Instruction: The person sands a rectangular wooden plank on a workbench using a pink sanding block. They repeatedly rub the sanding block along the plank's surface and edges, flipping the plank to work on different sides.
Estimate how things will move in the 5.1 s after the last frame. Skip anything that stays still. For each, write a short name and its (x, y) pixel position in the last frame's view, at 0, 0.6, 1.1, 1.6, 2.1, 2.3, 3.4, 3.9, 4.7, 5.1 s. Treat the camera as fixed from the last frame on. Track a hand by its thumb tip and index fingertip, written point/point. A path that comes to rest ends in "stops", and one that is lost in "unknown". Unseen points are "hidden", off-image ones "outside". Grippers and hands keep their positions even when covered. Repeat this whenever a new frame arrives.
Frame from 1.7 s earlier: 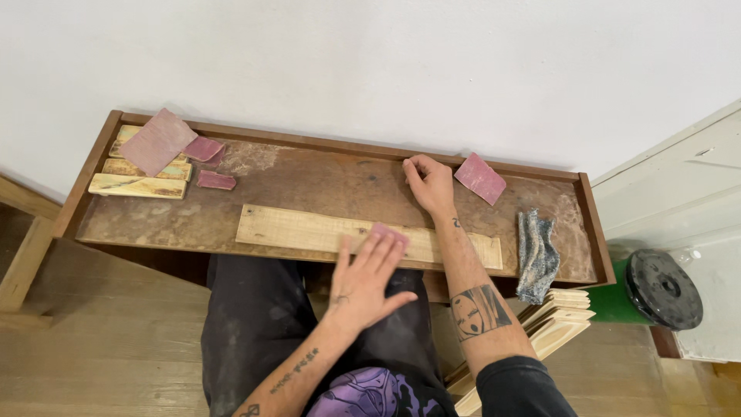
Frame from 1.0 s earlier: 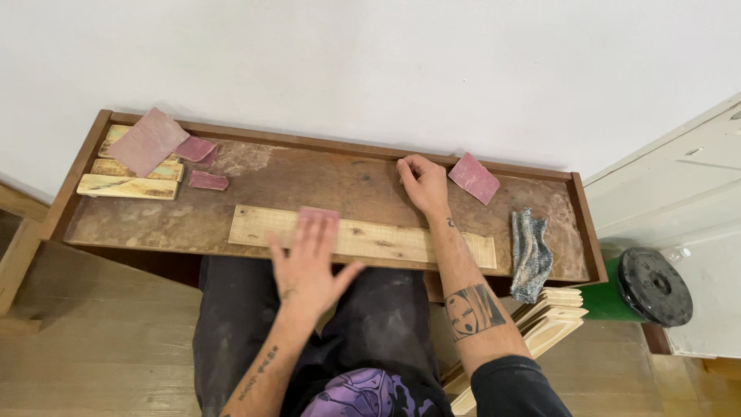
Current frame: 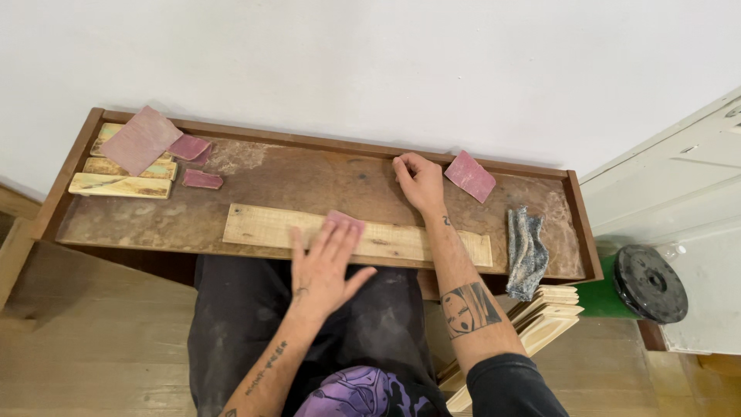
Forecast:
small folded pink sandpaper: (343, 227) (308, 224) (320, 225) (328, 227) (344, 230) (264, 220) (277, 223) (286, 221) (356, 236) (296, 223)
left hand: (376, 270)/(357, 227) (355, 257)/(328, 220) (358, 257)/(338, 221) (362, 265)/(344, 225) (376, 273)/(357, 230) (318, 248)/(288, 215) (337, 253)/(303, 216) (341, 255)/(311, 217) (393, 291)/(371, 236) (354, 263)/(322, 219)

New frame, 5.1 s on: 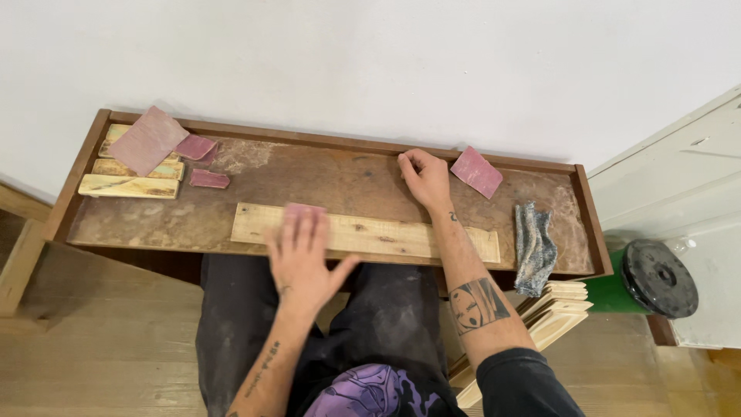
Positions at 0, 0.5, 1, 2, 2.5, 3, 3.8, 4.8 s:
small folded pink sandpaper: (303, 219) (298, 218) (274, 214) (309, 219) (356, 242) (357, 211) (415, 251) (402, 231)
left hand: (361, 258)/(329, 214) (353, 256)/(323, 212) (330, 242)/(298, 207) (364, 259)/(328, 214) (371, 265)/(375, 245) (358, 203)/(354, 181) (362, 211)/(353, 184) (359, 211)/(354, 190)
right hand: (404, 157)/(400, 165) (402, 157)/(399, 164) (403, 157)/(399, 163) (403, 157)/(399, 165) (404, 156)/(400, 163) (371, 238)/(370, 191) (409, 263)/(401, 248) (398, 240)/(395, 222)

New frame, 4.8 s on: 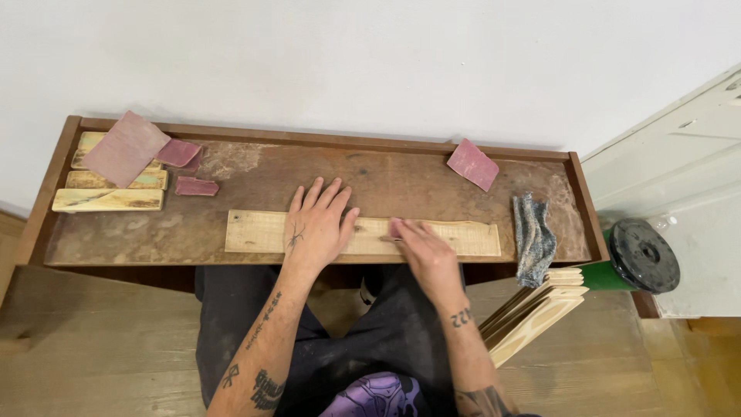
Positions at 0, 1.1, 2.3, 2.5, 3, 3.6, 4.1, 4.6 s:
long wooden plank: (364, 236) (369, 237) (366, 223) (370, 229) (372, 230) (377, 230) stops
small folded pink sandpaper: (402, 231) (472, 221) (478, 212) (473, 205) (470, 218) (478, 223) (465, 210) (483, 208)
left hand: (357, 212)/(349, 190) (363, 215)/(350, 190) (371, 244)/(363, 210) (379, 239)/(365, 226) (383, 233)/(366, 226) (391, 233)/(372, 226) stops
right hand: (398, 240)/(395, 222) (448, 216)/(448, 202) (469, 211)/(481, 200) (463, 202)/(469, 194) (460, 216)/(472, 201) (466, 229)/(474, 210) (458, 219)/(452, 199) (482, 215)/(470, 232)

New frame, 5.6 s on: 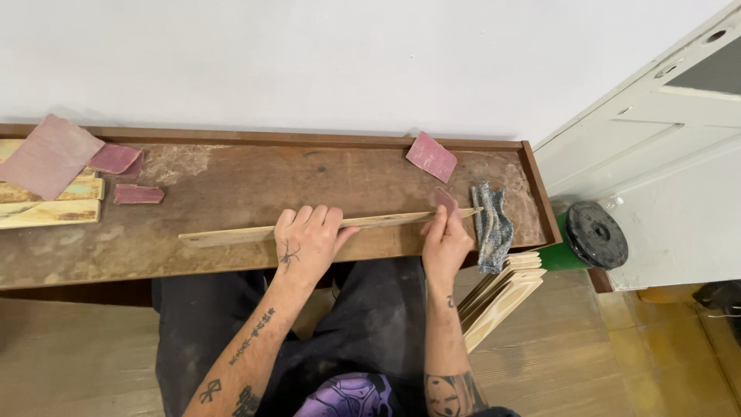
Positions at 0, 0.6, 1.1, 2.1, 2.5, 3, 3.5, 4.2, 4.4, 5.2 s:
small folded pink sandpaper: (445, 203) (421, 206) (439, 200) (442, 203) (441, 198) (442, 203) (437, 206) (440, 207) (381, 208) (405, 210)
right hand: (439, 208)/(425, 221) (414, 212)/(416, 198) (432, 210)/(429, 197) (432, 211)/(427, 199) (436, 208)/(430, 206) (428, 206)/(427, 197) (419, 207)/(424, 198) (427, 209)/(428, 201) (370, 215)/(369, 201) (393, 214)/(392, 201)

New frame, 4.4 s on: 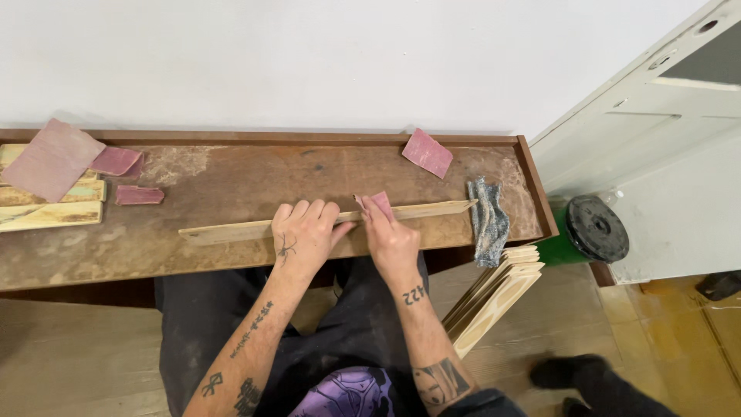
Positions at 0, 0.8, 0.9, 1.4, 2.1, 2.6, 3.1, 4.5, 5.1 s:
small folded pink sandpaper: (376, 206) (401, 208) (447, 204) (388, 207) (429, 196) (424, 191) (423, 193) (436, 194) (428, 205)
right hand: (366, 213)/(364, 199) (388, 211)/(387, 199) (430, 206)/(431, 197) (374, 208)/(374, 200) (441, 196)/(414, 228) (426, 197)/(410, 211) (425, 200)/(405, 223) (442, 201)/(426, 209) (435, 210)/(422, 208)

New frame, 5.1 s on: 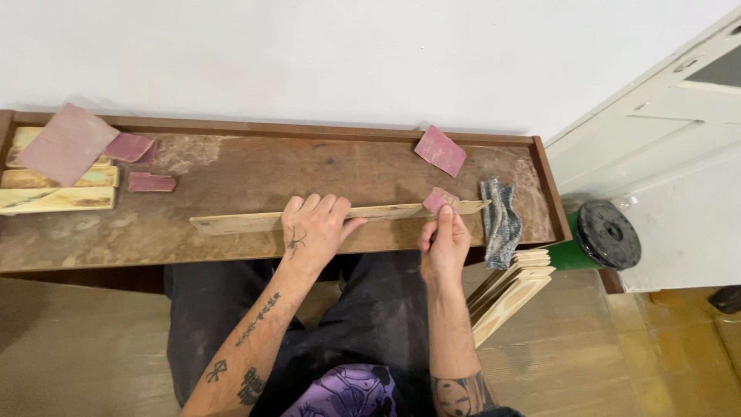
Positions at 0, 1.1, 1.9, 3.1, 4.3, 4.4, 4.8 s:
long wooden plank: (350, 214) (345, 213) (337, 221) stops
small folded pink sandpaper: (440, 202) (421, 193) (374, 220) (359, 235) (384, 215) (421, 211) (348, 220)
left hand: (363, 217)/(339, 216) (360, 220)/(340, 204) (347, 254)/(335, 206) (329, 262)/(317, 204) stops
right hand: (447, 207)/(435, 204) (432, 196)/(419, 198) (368, 232)/(367, 218) (359, 252)/(352, 237) (379, 225)/(372, 216) (416, 222)/(408, 214) (351, 229)/(345, 214)

